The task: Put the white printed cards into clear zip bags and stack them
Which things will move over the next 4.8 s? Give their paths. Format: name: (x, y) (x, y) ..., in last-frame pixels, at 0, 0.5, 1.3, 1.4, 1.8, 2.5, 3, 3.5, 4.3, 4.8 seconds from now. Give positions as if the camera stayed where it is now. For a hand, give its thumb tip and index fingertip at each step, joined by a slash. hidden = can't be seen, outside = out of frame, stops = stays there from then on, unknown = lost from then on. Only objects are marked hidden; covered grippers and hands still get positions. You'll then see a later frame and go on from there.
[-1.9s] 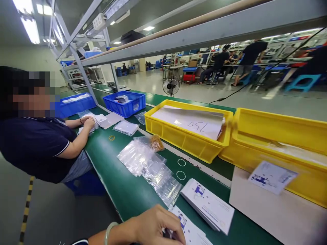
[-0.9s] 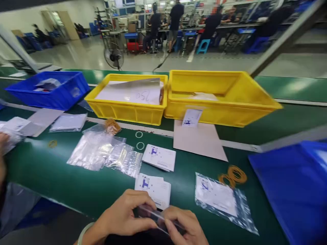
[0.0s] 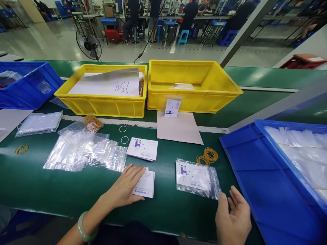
white printed card: (143, 182) (155, 188) (139, 193) (137, 194) (131, 201) (132, 204) (136, 205) (132, 205) hidden hidden
clear zip bag: hidden (110, 156) (106, 159) (105, 160) (115, 176) (125, 175) (130, 177) (128, 182) (122, 187) (127, 186)
left hand: (142, 200)/(148, 168) (139, 191)/(138, 166) (105, 168)/(106, 172) (105, 169)/(107, 170) (120, 185)/(122, 192) (129, 191)/(129, 199) (132, 194)/(130, 202) (119, 187)/(120, 198) (120, 187)/(118, 200) (128, 187)/(127, 198)
right hand: (219, 190)/(225, 185) (160, 184)/(156, 179) unknown

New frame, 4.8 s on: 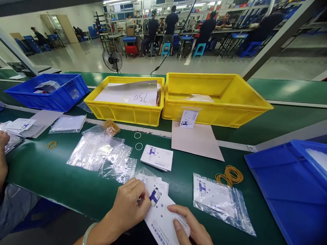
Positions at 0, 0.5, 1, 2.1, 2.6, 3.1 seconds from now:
white printed card: hidden (140, 198) (144, 205) (150, 213) (194, 206) (216, 202)
clear zip bag: (146, 191) (137, 193) (143, 203) (150, 213) (143, 222) (225, 201)
white printed card: (160, 186) (160, 186) (160, 186) (160, 186) (160, 186) (155, 194)
left hand: (144, 193)/(143, 204) (140, 188)/(136, 204) (142, 197)/(140, 202) (150, 208)/(150, 212) (155, 220)/(153, 228) (158, 217)/(163, 181)

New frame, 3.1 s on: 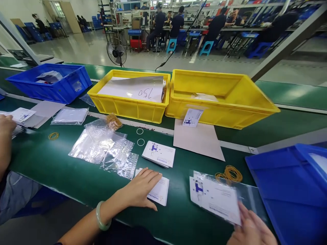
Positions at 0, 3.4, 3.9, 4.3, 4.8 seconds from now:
white printed card: (156, 189) hidden hidden (139, 198) (152, 206)
clear zip bag: hidden (134, 185) (134, 188) (138, 194) (152, 203)
left hand: (158, 210)/(164, 177) (133, 187)/(132, 197) (137, 190)/(137, 199) (134, 187)/(130, 200) (140, 200)/(138, 179)

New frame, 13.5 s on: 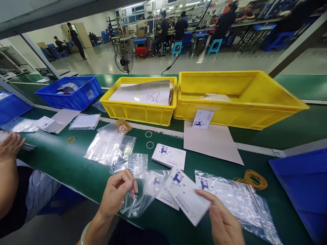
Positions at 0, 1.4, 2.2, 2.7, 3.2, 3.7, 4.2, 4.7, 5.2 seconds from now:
white printed card: hidden hidden hidden (164, 201) (172, 198) (168, 207) (164, 203) (166, 232) (173, 237)
clear zip bag: (142, 193) (144, 176) (159, 190) (162, 198) (171, 197) (168, 205) (163, 200) (158, 224) (164, 228)
left hand: (133, 180)/(129, 194) (144, 176)/(145, 185) (155, 181)/(155, 191) (159, 187)/(157, 197) (156, 186)/(153, 171) (161, 198)/(155, 206) (154, 191)/(153, 190) (160, 200)/(152, 203) (170, 205)/(162, 206)

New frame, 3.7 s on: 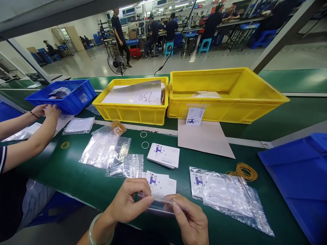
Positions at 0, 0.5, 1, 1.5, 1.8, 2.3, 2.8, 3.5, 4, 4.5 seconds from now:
white printed card: (159, 206) (156, 201) (157, 230) (163, 234) (165, 233) (166, 234) (165, 213) (179, 214) (225, 188) (224, 179)
clear zip bag: (158, 203) (154, 199) (149, 223) (155, 226) (156, 226) (159, 225) (164, 210) (178, 211) (234, 191) (229, 182)
white printed card: (162, 184) (162, 184) (162, 184) (162, 184) (162, 184) (162, 184) (162, 184) (162, 184) (164, 189) (171, 194)
left hand: (154, 197)/(149, 206) (148, 190)/(147, 190) (153, 199)/(146, 203) (163, 203)/(155, 205) (159, 200)/(153, 196) (163, 201)/(155, 201) (164, 208)/(161, 215) (162, 201)/(158, 209) (161, 208)/(168, 175) (167, 207)/(164, 174)
right hand: (172, 203)/(163, 205) (170, 200)/(164, 203) (163, 208)/(159, 215) (163, 207)/(160, 216) (165, 206)/(161, 215) (166, 207)/(163, 216) (168, 209)/(166, 217) (190, 208)/(187, 222) (265, 215)/(269, 213) (180, 189)/(177, 187)

